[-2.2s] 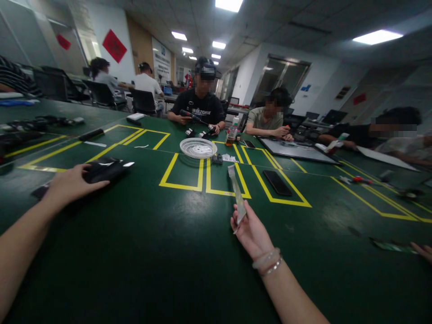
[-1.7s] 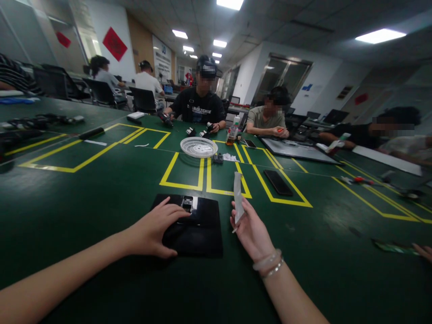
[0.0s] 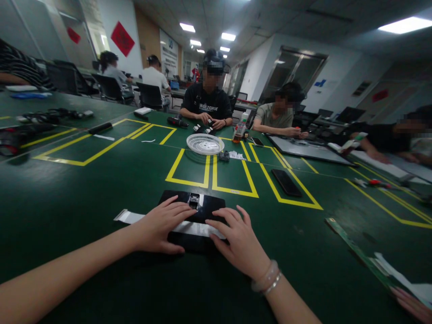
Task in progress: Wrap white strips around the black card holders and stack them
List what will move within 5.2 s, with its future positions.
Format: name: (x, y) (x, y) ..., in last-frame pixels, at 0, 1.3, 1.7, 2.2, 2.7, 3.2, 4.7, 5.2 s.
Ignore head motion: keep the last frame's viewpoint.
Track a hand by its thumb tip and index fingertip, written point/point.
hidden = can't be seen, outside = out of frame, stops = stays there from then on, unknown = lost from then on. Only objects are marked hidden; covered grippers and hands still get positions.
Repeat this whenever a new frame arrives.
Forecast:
black glossy rectangular holder: (192, 221) (55, 175) (56, 176) (56, 176) (56, 176) (53, 174) (190, 217) (190, 217)
white flat ribbon strip: (173, 226) (59, 181) (59, 180) (156, 192) (168, 201) (248, 190) (172, 216) (173, 222)
left hand: (182, 251)/(197, 213) (87, 172)/(67, 170) (91, 173)/(80, 180) (157, 196)/(163, 181) (161, 195)/(161, 177) (90, 173)/(69, 181) (184, 237)/(196, 225) (184, 243)/(195, 224)
right hand: (213, 234)/(205, 223) (221, 226)/(213, 217) (220, 226)/(213, 218) (213, 234)/(209, 227) (218, 224)/(216, 215) (250, 198)/(248, 196) (221, 230)/(204, 221) (215, 235)/(203, 228)

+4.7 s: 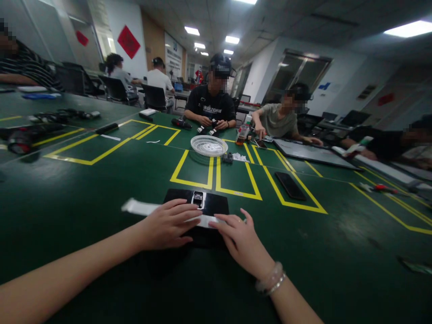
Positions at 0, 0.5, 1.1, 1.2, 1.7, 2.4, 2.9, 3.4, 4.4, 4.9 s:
black glossy rectangular holder: (194, 217) (194, 217) (192, 209) (186, 197) (120, 161) (71, 172) (71, 172) (71, 172) (73, 171) (148, 180)
white flat ribbon strip: (177, 216) (177, 222) (176, 214) (170, 204) (106, 176) (72, 179) (93, 182) (184, 222) (247, 196) (246, 197)
left hand: (189, 237)/(200, 226) (188, 243)/(199, 225) (184, 232)/(195, 202) (179, 221)/(187, 192) (133, 176)/(127, 165) (102, 172)/(83, 176) (119, 177)/(116, 171) (177, 225)/(191, 212) (101, 176)/(81, 183) (157, 193)/(154, 174)
right hand: (225, 231)/(209, 222) (219, 236)/(208, 228) (223, 226)/(215, 215) (223, 226)/(215, 213) (225, 227)/(217, 216) (223, 230)/(215, 221) (223, 229)/(215, 218) (213, 244)/(212, 235) (250, 201)/(247, 199) (250, 202)/(247, 201)

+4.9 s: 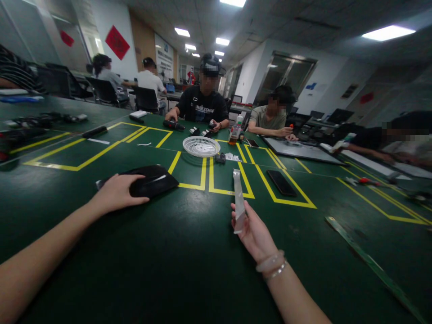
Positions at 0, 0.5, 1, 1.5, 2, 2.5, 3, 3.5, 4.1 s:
black glossy rectangular holder: (138, 184) (191, 223) (190, 221) (190, 221) (189, 223) (174, 199) (71, 170) (57, 179) (57, 179)
white flat ribbon strip: (238, 196) (237, 197) (172, 207) (169, 227) (170, 228) (158, 208) (68, 181) (95, 183) (125, 184)
left hand: (148, 197)/(145, 177) (180, 251)/(196, 218) (183, 237)/(190, 230) (183, 243)/(193, 233) (183, 255)/(195, 213) (171, 222)/(179, 191) (96, 176)/(90, 165) unknown
right hand: (242, 201)/(239, 200) (241, 201)/(238, 194) (219, 231)/(203, 225) (221, 236)/(202, 227) (220, 233)/(202, 222) (223, 225)/(210, 211) (220, 225)/(209, 213) (219, 227)/(208, 215) (215, 231)/(206, 219)

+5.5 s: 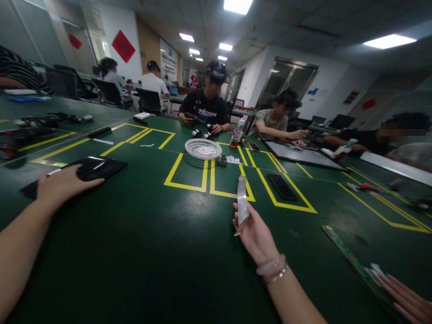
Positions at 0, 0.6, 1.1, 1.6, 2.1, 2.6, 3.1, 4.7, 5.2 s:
black glossy rectangular holder: hidden (190, 226) (192, 225) (192, 225) (192, 225) (186, 220) (107, 170) (77, 178) (74, 176)
white flat ribbon strip: (242, 200) (242, 198) (201, 178) (173, 228) (173, 228) (166, 223) (93, 183) (175, 227) (212, 187)
right hand: (245, 204)/(242, 200) (243, 204)/(242, 195) (222, 219)/(214, 208) (212, 240)/(196, 232) (211, 238)/(199, 232) (223, 223)/(214, 216) (221, 225)/(214, 218) (207, 244)/(200, 235) (233, 210)/(232, 204)

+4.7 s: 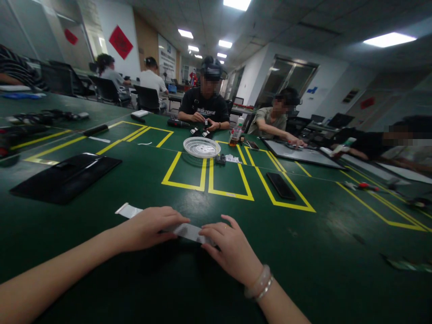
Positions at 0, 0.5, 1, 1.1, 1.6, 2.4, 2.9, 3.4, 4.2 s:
black glossy rectangular holder: (69, 177) (67, 176) (79, 175) (103, 171) (191, 224) (191, 223) (191, 223) (181, 215) (65, 175)
white flat ribbon strip: (173, 227) (210, 187) (230, 181) (231, 180) (239, 180) (174, 227) (171, 229) (160, 221) (65, 183)
left hand: (171, 235)/(190, 222) (108, 172)/(93, 166) (104, 181)/(103, 176) (118, 179)/(110, 165) (178, 252)/(196, 220) (175, 237)/(186, 234) (178, 256)/(196, 222) (172, 239)/(188, 208) (89, 178)/(81, 172)
right hand: (205, 244)/(198, 235) (231, 210)/(230, 203) (245, 202)/(245, 197) (247, 201)/(247, 198) (246, 201)/(247, 195) (211, 241)/(200, 234) (208, 243)/(198, 237) (212, 233)/(203, 215) (211, 239)/(204, 226)

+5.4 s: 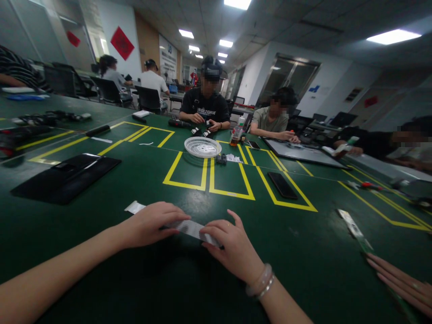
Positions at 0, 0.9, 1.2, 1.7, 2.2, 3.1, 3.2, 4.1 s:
black glossy rectangular holder: (69, 177) (104, 169) (175, 204) (196, 227) (196, 228) (174, 203) (153, 186) (97, 172)
white flat ribbon strip: (180, 225) (231, 196) (237, 194) (194, 201) (174, 232) (157, 211) (138, 195) (84, 187)
left hand: (175, 231)/(190, 220) (121, 176)/(113, 166) (168, 228)/(177, 198) (190, 251)/(199, 223) (180, 244)/(188, 242) (170, 228)/(180, 202) (157, 206)/(158, 185) (114, 184)/(110, 182)
right hand: (206, 243)/(200, 234) (238, 204)/(236, 200) (241, 203)/(240, 198) (220, 219)/(214, 209) (211, 245)/(201, 241) (214, 235)/(203, 228) (213, 234)/(205, 231) (208, 239)/(218, 245)

